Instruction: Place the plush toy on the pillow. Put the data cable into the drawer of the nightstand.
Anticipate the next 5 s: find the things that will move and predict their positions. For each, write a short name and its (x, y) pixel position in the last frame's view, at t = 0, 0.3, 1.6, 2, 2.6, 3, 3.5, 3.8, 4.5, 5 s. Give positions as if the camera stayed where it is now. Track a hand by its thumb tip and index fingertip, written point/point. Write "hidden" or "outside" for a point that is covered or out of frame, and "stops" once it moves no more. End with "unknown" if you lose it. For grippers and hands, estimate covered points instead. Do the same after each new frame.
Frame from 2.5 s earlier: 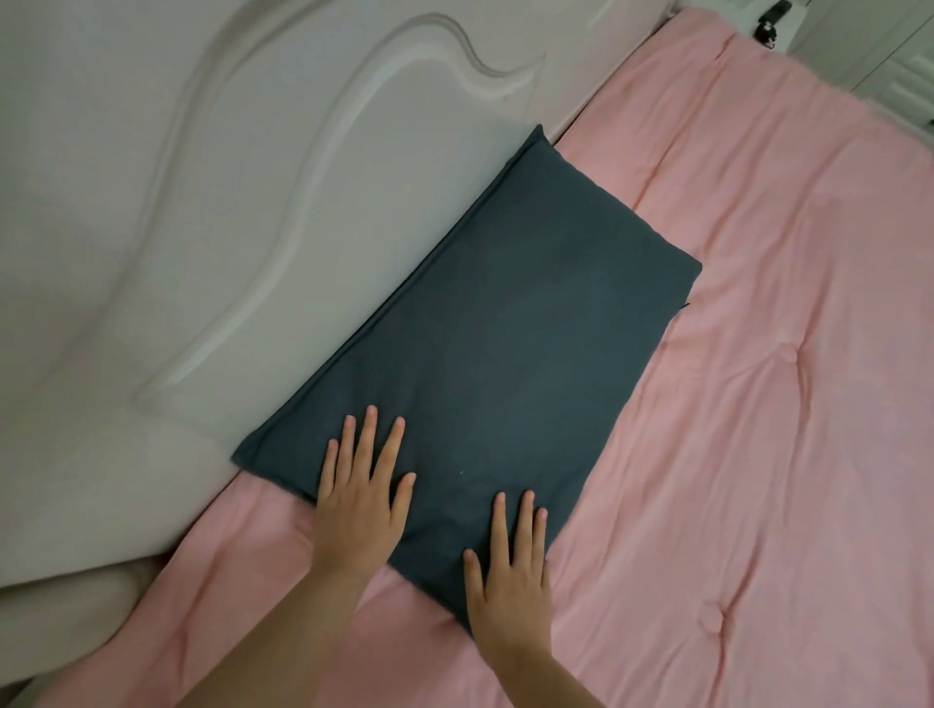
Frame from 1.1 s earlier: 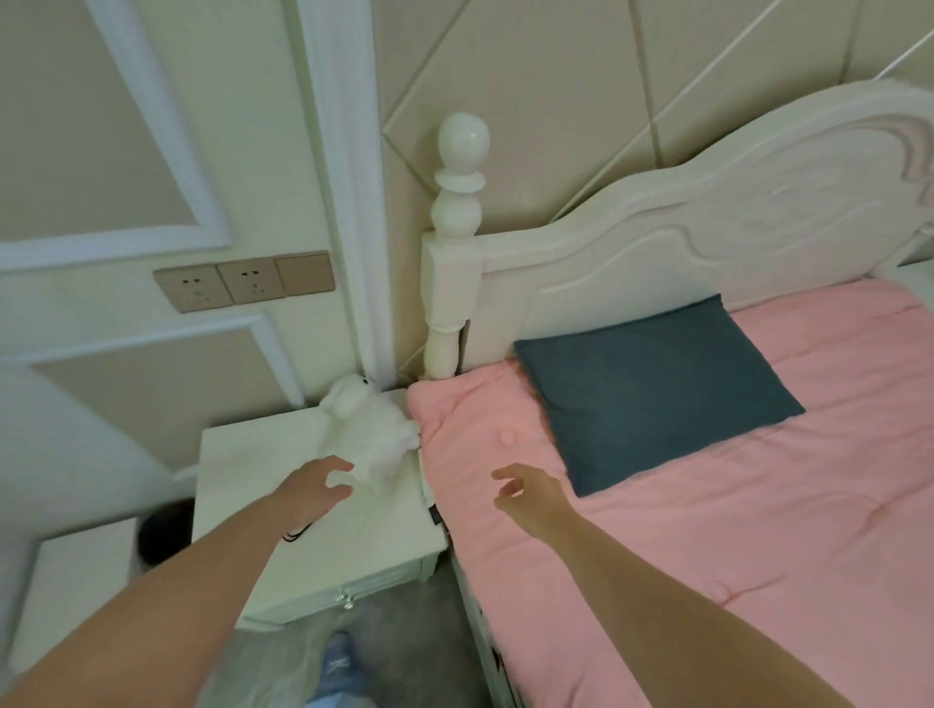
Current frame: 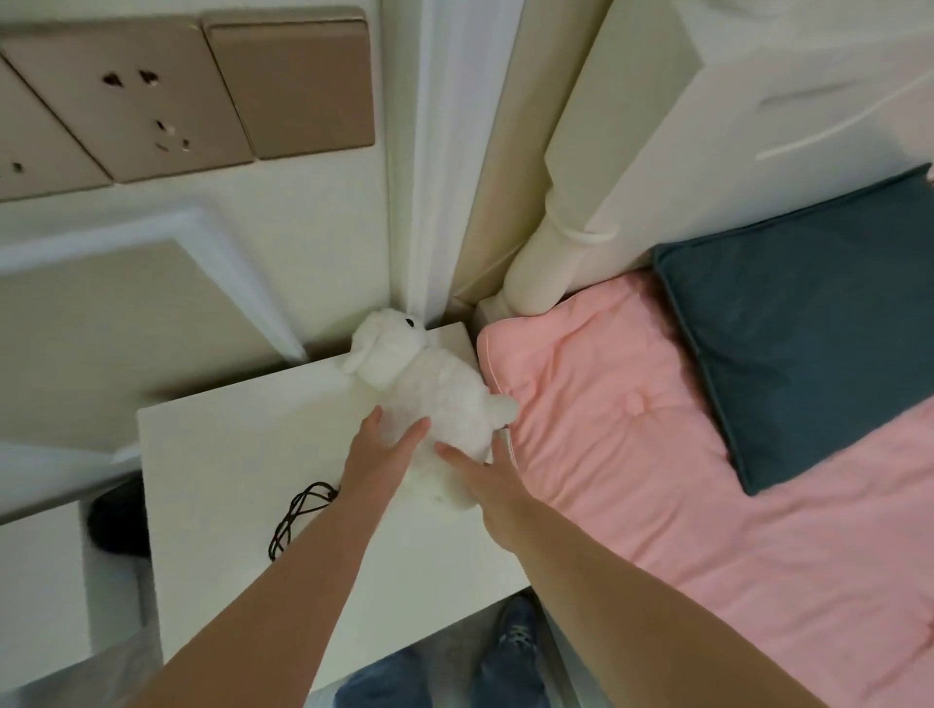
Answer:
white plush lamb toy: (432, 400) (426, 396) (678, 356) (670, 360) (646, 370) (658, 374) (666, 373) stops
left hand: (420, 417)/(376, 407) (385, 389)/(378, 403) (693, 395)/(686, 383) (682, 397)/(668, 387) (673, 405)/(675, 394) (713, 411)/(713, 384) (702, 405)/(726, 382) (691, 409)/(710, 385) (549, 445)/(555, 435) (441, 621)/(444, 600)
right hand: (425, 441)/(475, 408) (404, 432)/(428, 421) (691, 396)/(798, 369) (696, 400)/(781, 373) (726, 389)/(719, 375) (770, 381)/(747, 381) (803, 381)/(811, 359) (758, 384)/(766, 348) (638, 433)/(627, 390) (539, 546)/(512, 502)

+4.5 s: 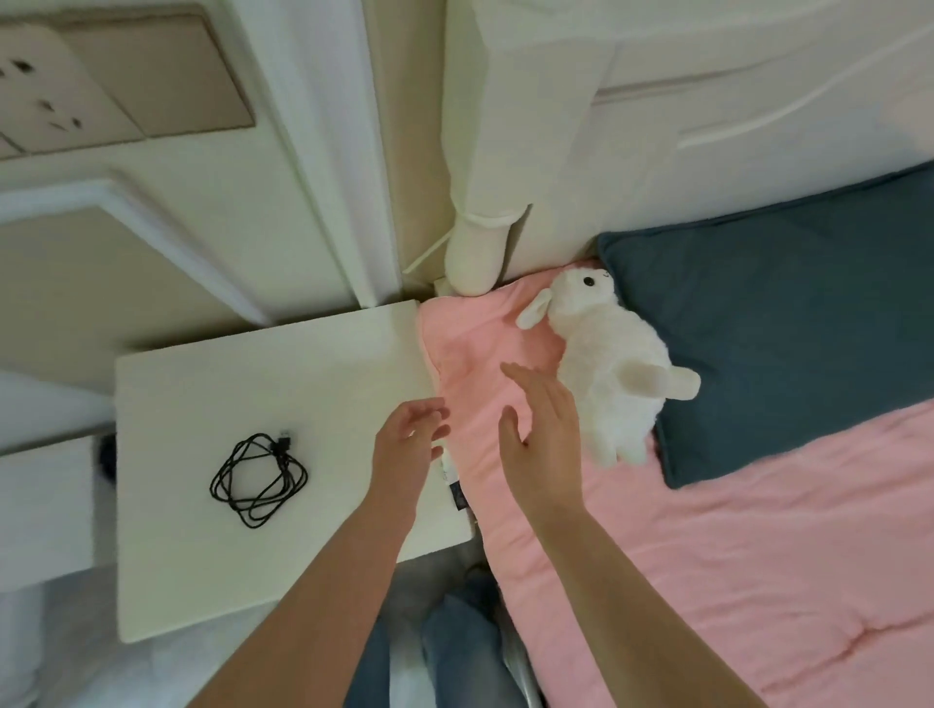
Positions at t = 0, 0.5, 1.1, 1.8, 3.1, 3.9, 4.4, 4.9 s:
wooden drawer with white front: hidden hidden (319, 576) (319, 576) (321, 631) (328, 654) (321, 662) (321, 662)
left hand: (437, 415)/(446, 406) (317, 558)/(324, 541) (236, 691)/(251, 667) (295, 634)/(290, 583) outside/(284, 669) outside (272, 676)/(272, 685) (236, 551)/(226, 510)
right hand: (514, 409)/(507, 368) (406, 502)/(387, 460) (328, 657)/(329, 649) (335, 598)/(328, 567) (363, 682)/(358, 648) outside/(364, 704) (324, 673)/(315, 663) (293, 528)/(264, 480)

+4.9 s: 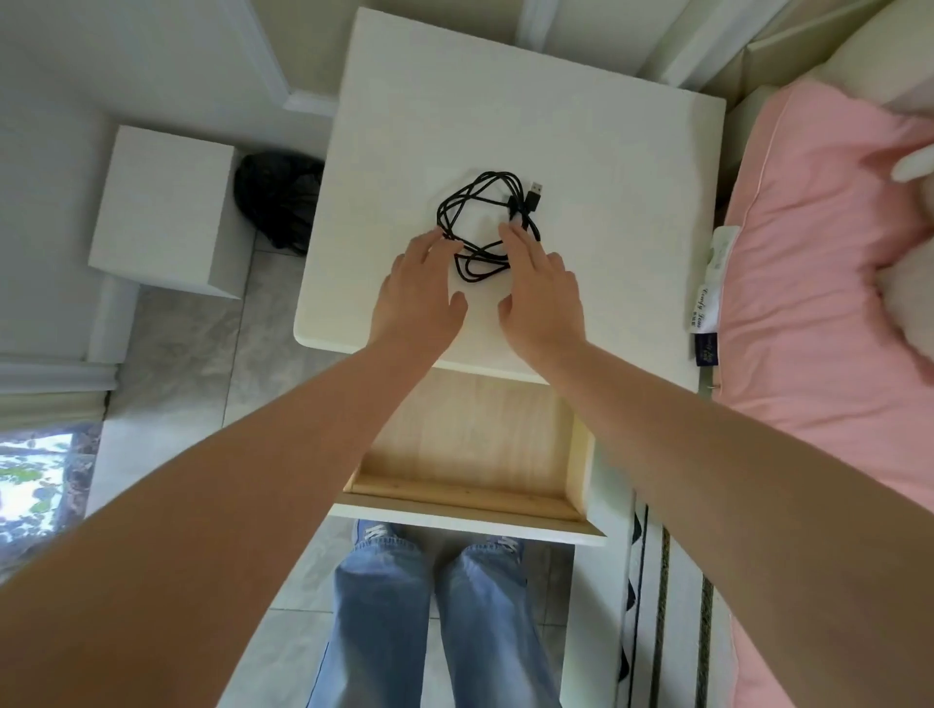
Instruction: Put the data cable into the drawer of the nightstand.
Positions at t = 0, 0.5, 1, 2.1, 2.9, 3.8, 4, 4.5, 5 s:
coiled black data cable: (487, 225) (491, 304) (455, 431) (431, 422) (435, 435) (440, 433) (440, 433) hidden hidden
wooden drawer with white front: (470, 460) (470, 460) (470, 460) (470, 460) (470, 460) (474, 446) (477, 430) (480, 388) (485, 376)
left hand: (455, 293)/(456, 243) (447, 344)/(462, 371) (446, 415)/(451, 414) (422, 399)/(405, 382) (426, 424)/(437, 415) (424, 529)/(434, 526) (424, 494)/(438, 493) (435, 401)/(448, 395) (453, 383)/(457, 361)
right hand: (517, 300)/(508, 229) (488, 341)/(486, 318) (493, 433)/(500, 397) (448, 448)/(454, 427) (473, 466)/(464, 449) (507, 552)/(492, 542) (508, 529)/(497, 507) (519, 432)/(510, 411) (509, 412)/(513, 369)

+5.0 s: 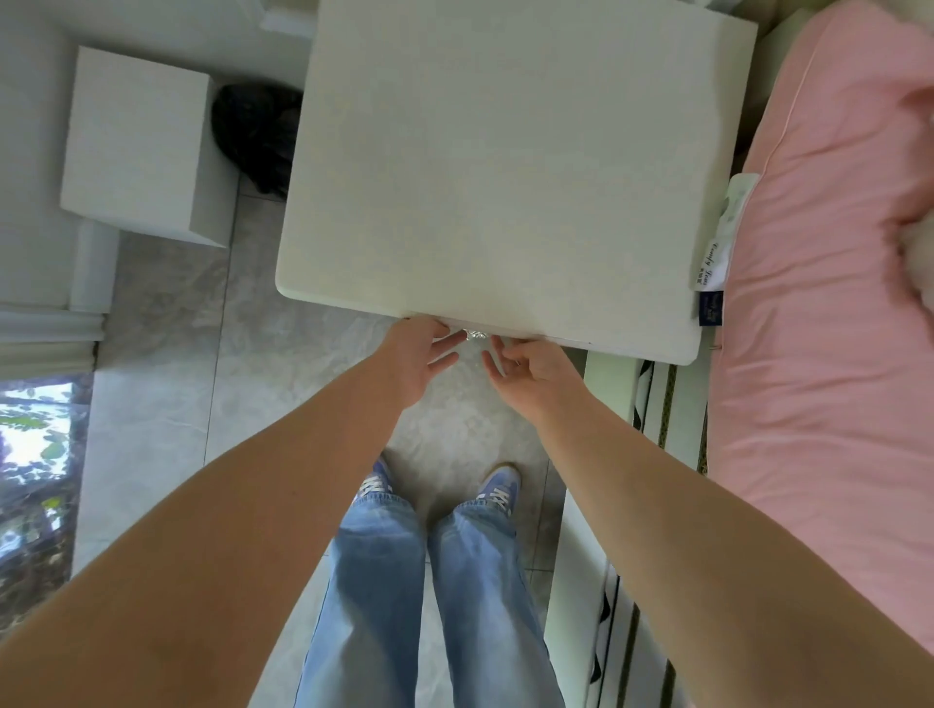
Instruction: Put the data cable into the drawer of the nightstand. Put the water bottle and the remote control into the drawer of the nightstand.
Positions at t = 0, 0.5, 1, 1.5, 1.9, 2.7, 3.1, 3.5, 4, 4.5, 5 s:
wooden drawer with white front: (477, 333) (515, 353) (515, 353) (515, 353) hidden hidden hidden hidden hidden hidden hidden
left hand: (443, 340)/(448, 316) (464, 354)/(479, 350) outside unknown
right hand: (501, 370)/(506, 326) (552, 358)/(556, 346) outside unknown

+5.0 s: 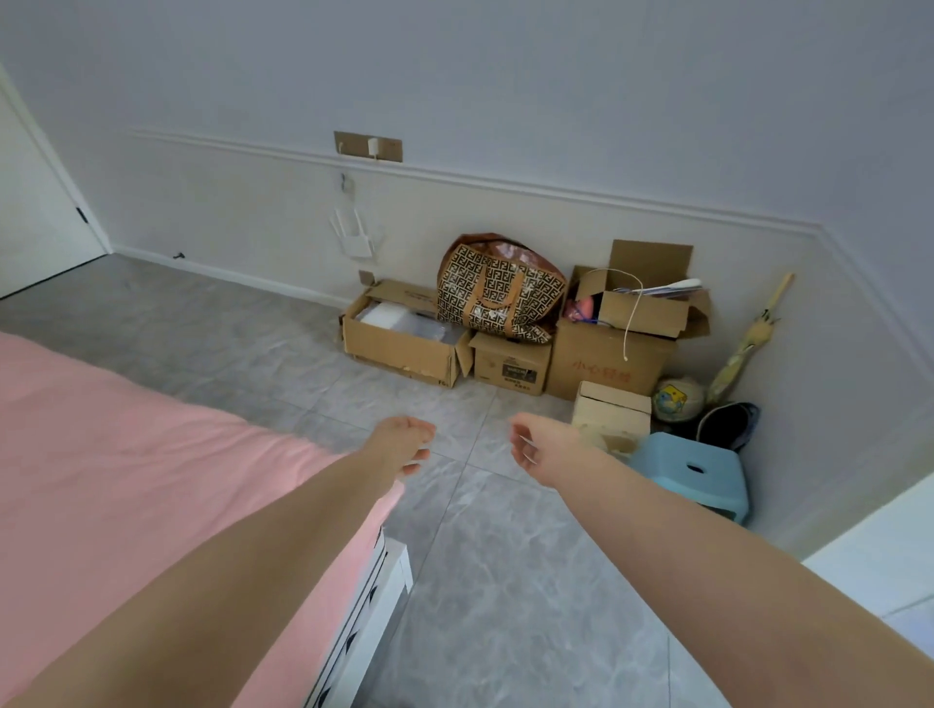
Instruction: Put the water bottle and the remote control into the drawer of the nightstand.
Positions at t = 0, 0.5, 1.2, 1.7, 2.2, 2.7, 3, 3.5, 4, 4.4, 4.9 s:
left hand: (424, 435)/(436, 431) (449, 352)/(459, 351) (424, 275)/(426, 276) (359, 240)/(359, 237) (311, 220)/(310, 220) (229, 218)/(228, 221) (170, 206)/(168, 205) (114, 201)/(113, 199) (35, 199)/(38, 199) outside outside
right hand: (505, 425)/(510, 425) (527, 336)/(526, 342) (461, 255)/(462, 259) (394, 216)/(395, 220) (337, 201)/(340, 199) (240, 201)/(242, 199) (188, 192)/(189, 189) (137, 182)/(138, 179) (71, 178)/(75, 177) (12, 175)/(14, 175) outside

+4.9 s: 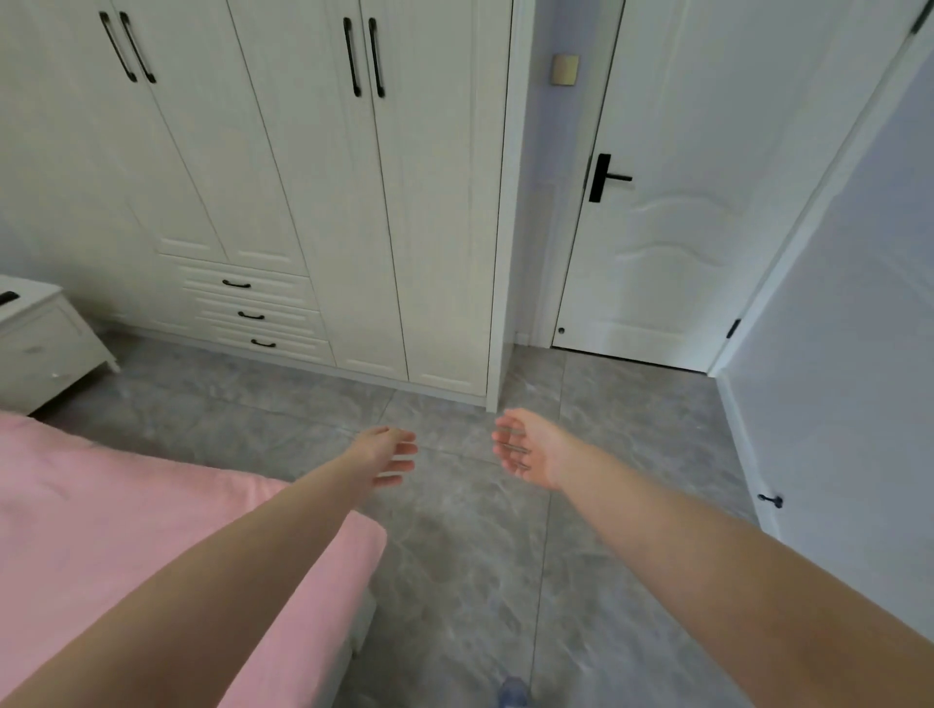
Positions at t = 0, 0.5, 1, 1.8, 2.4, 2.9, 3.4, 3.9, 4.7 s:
left hand: (405, 435)/(416, 439) (385, 370)/(392, 374) (339, 298)/(343, 301) (258, 254)/(263, 255) (154, 254)/(158, 255) (86, 230)/(85, 232) (7, 238)/(6, 239) outside outside
right hand: (500, 416)/(496, 425) (451, 337)/(444, 349) (390, 266)/(389, 275) (304, 228)/(304, 232) (188, 223)/(188, 226) (122, 205)/(122, 205) (45, 215)/(45, 217) outside outside

